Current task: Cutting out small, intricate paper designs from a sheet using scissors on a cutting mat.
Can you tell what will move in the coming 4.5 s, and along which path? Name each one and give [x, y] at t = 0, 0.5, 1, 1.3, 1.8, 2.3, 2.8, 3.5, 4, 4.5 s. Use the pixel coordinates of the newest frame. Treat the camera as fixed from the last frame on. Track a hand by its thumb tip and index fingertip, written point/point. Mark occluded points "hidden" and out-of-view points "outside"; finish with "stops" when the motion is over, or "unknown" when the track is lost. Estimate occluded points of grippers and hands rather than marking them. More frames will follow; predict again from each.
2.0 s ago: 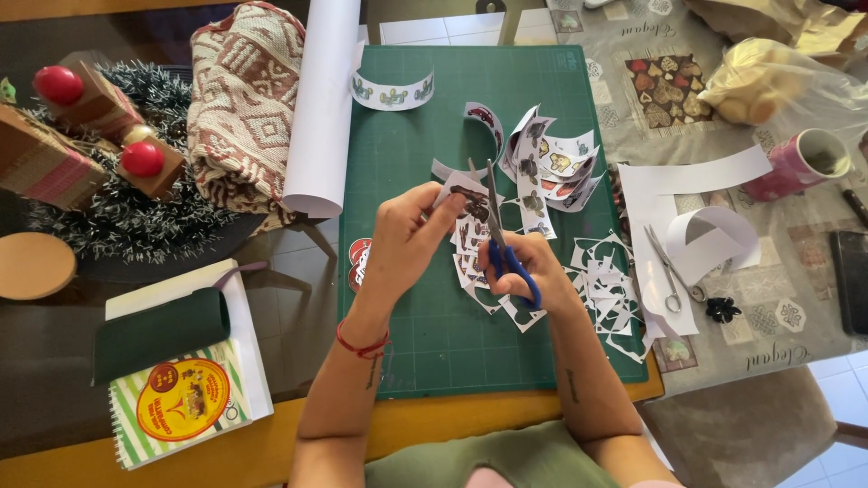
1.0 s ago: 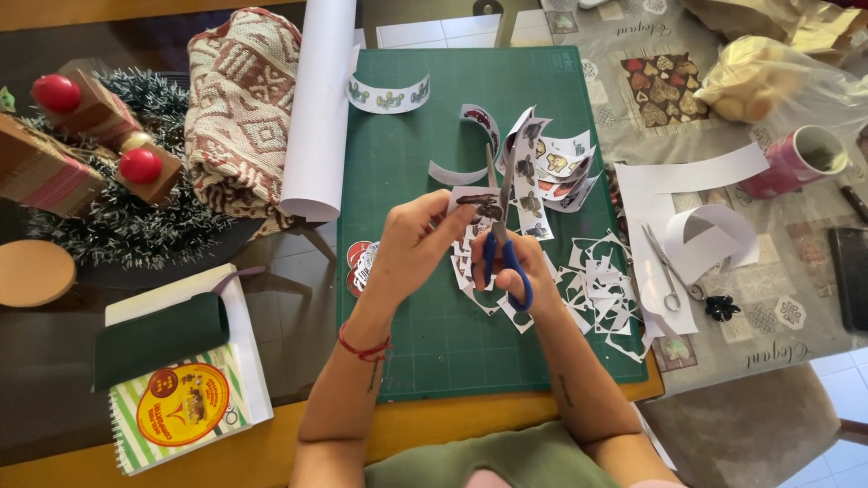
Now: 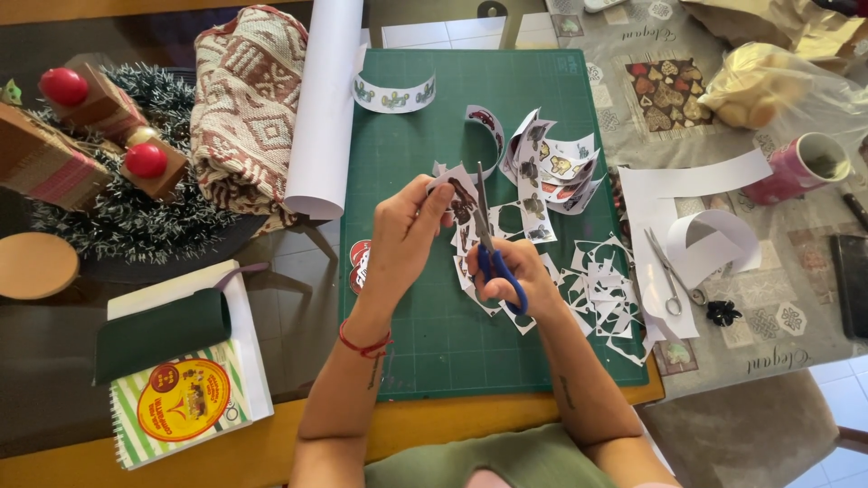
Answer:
dark figure sticker, trimmed to outline: [460, 198] [451, 198] [465, 202] [465, 201] [474, 200] [472, 199] [480, 205] stops
left hand: [445, 187]/[452, 216] [438, 184]/[441, 215] [457, 202]/[445, 227] [458, 203]/[447, 226] [466, 202]/[454, 227] [466, 201]/[455, 225] [475, 206]/[465, 231] stops

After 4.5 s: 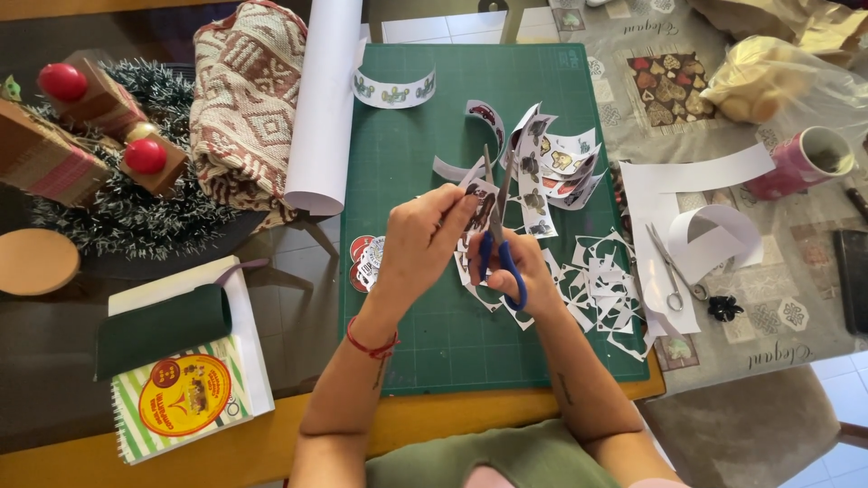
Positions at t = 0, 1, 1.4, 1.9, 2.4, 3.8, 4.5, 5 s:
blue-handled scissors: [495, 229] [488, 238] [486, 239] [490, 235] [493, 233] [502, 230] [511, 236] [531, 245]
dark figure sticker, trimmed to outline: [479, 198] [465, 199] [462, 197] [472, 200] [474, 205] [479, 207] [489, 204] [511, 211]
left hand: [470, 198]/[465, 221] [458, 191]/[462, 207] [453, 190]/[458, 205] [464, 195]/[466, 212] [469, 198]/[469, 214] [478, 207]/[474, 213] [490, 200]/[478, 230] [512, 210]/[484, 235]
right hand: [483, 287]/[467, 259] [480, 292]/[470, 270] [476, 294]/[473, 272] [480, 289]/[468, 265] [487, 290]/[464, 261] [492, 287]/[478, 263] [490, 296]/[476, 255] [509, 302]/[498, 268]

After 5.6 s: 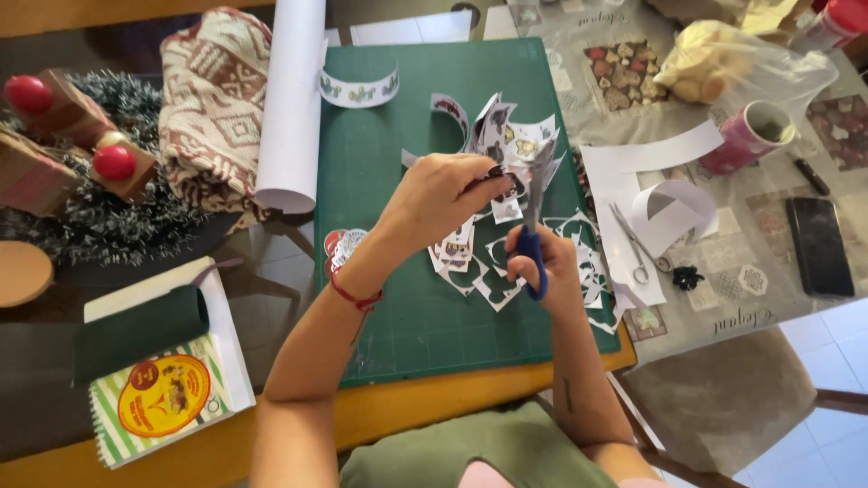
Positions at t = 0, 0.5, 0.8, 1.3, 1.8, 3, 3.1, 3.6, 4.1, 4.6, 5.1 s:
blue-handled scissors: [530, 226] [546, 213] [545, 214] [545, 210] [508, 199] [452, 204] [452, 204] [449, 211] [454, 209] stops
dark figure sticker, trimmed to outline: [496, 175] [365, 240] [361, 241] [355, 242] hidden hidden hidden hidden hidden hidden hidden
square paper with dark figure print: hidden [453, 207] [453, 207] [461, 199] [428, 149] [423, 145] [423, 145] [416, 147] [423, 139] [440, 153] [431, 152]
left hand: [508, 183]/[477, 195] [371, 247]/[356, 240] [429, 207]/[400, 198] [459, 194]/[452, 191] [424, 152]/[425, 169] [418, 152]/[414, 177] [417, 152]/[415, 176] [411, 151]/[410, 171] [424, 154]/[421, 176] [444, 165]/[426, 197] [433, 165]/[413, 199]
right hand: [505, 264]/[506, 250] [526, 225]/[518, 231] [525, 224]/[516, 230] [523, 222]/[516, 231] [479, 226]/[484, 214] [428, 257]/[429, 231] [428, 257]/[430, 232] [427, 261]/[433, 240] [430, 258]/[435, 238] [442, 263]/[434, 229] [435, 262]/[438, 237]

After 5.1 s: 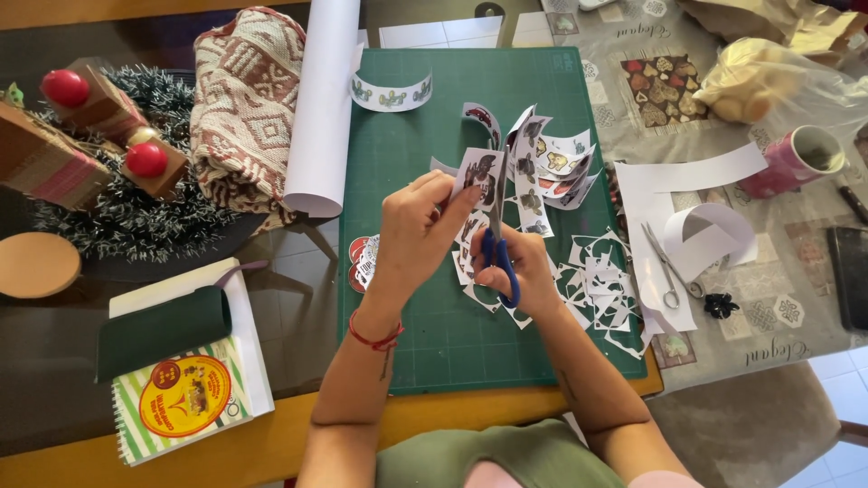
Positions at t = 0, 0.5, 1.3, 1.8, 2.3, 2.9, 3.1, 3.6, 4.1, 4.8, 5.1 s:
blue-handled scissors: [494, 228] [509, 226] [502, 228] [499, 232] [494, 237] [509, 232] [513, 235] [516, 239] [506, 238] stops
square paper with dark figure print: [480, 178] [502, 188] [487, 182] [478, 182] [476, 183] [501, 194] [507, 199] [512, 204] [495, 216] [502, 220] [506, 221]
left hand: [476, 187]/[453, 220] [496, 196]/[472, 229] [482, 195]/[462, 219] [472, 188]/[465, 208] [463, 184]/[460, 202] [487, 201]/[481, 220] [494, 206]/[486, 226] [505, 218]/[490, 242] [486, 197]/[482, 211] [490, 202]/[494, 211] [491, 204]/[497, 213]
right hand: [470, 284]/[471, 256] [491, 291]/[473, 251] [487, 287]/[479, 258] [482, 288]/[479, 263] [481, 291]/[479, 268] [499, 298]/[477, 263] [505, 303]/[490, 266] [503, 304]/[495, 266] [507, 304]/[483, 271] [494, 305]/[484, 266] [492, 299]/[481, 259]

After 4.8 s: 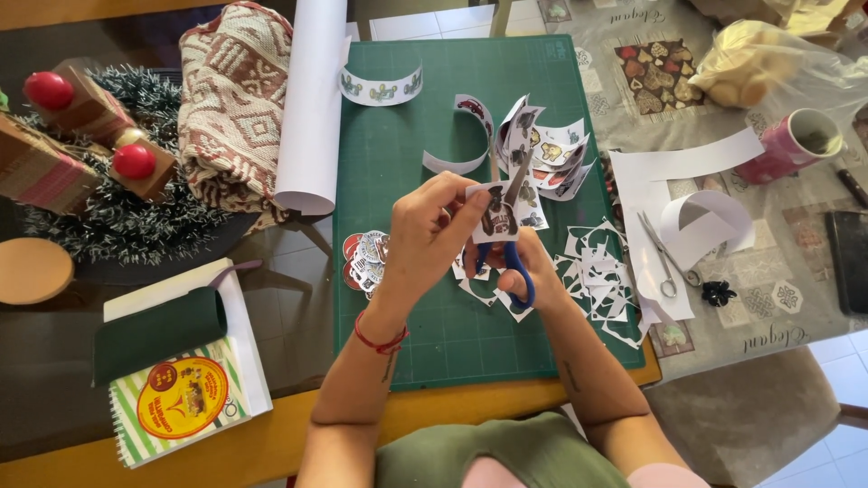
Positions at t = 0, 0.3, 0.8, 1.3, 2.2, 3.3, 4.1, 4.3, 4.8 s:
square paper with dark figure print: [494, 213] [498, 214] [514, 215] [499, 215] [459, 204] [479, 206] [506, 216] stops
left hand: [481, 195]/[485, 204] [482, 197]/[488, 206] [491, 201]/[500, 210] [484, 199]/[485, 202] [465, 183]/[462, 198] [481, 188]/[478, 194] [491, 203]/[496, 209] stops
right hand: [487, 300]/[477, 260] [485, 293]/[475, 252] [505, 294]/[472, 248] [502, 292]/[478, 259] [486, 301]/[469, 272] [496, 301]/[472, 267] [513, 292]/[485, 260] [513, 297]/[485, 266] [511, 287]/[479, 265]

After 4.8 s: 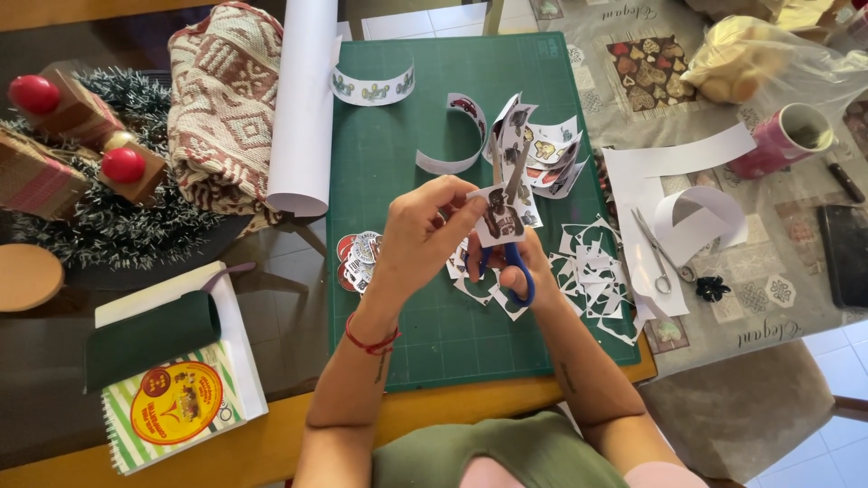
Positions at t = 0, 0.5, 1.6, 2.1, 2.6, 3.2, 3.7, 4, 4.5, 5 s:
blue-handled scissors: [500, 233] [496, 233] [480, 235] [491, 229] [488, 229] [485, 230] stops
square paper with dark figure print: [498, 216] [475, 212] [445, 202] [456, 183] [451, 179] [445, 177] [448, 180] [457, 185] [451, 182] [459, 186]
left hand: [480, 202]/[483, 205] [464, 192]/[463, 200] [448, 180]/[446, 189] [461, 199]/[449, 216] [453, 190]/[443, 213] [444, 183]/[437, 208] [438, 176]/[433, 200] [450, 182]/[443, 206] [448, 178]/[442, 195] [454, 182]/[448, 197]
right hand: [504, 285]/[472, 263] [497, 285]/[470, 258] [477, 293]/[464, 269] [483, 285]/[471, 261] [479, 285]/[471, 262] [473, 284]/[470, 264] [471, 293]/[458, 267] [481, 294]/[455, 257] [475, 298]/[455, 267] [480, 296]/[454, 260]

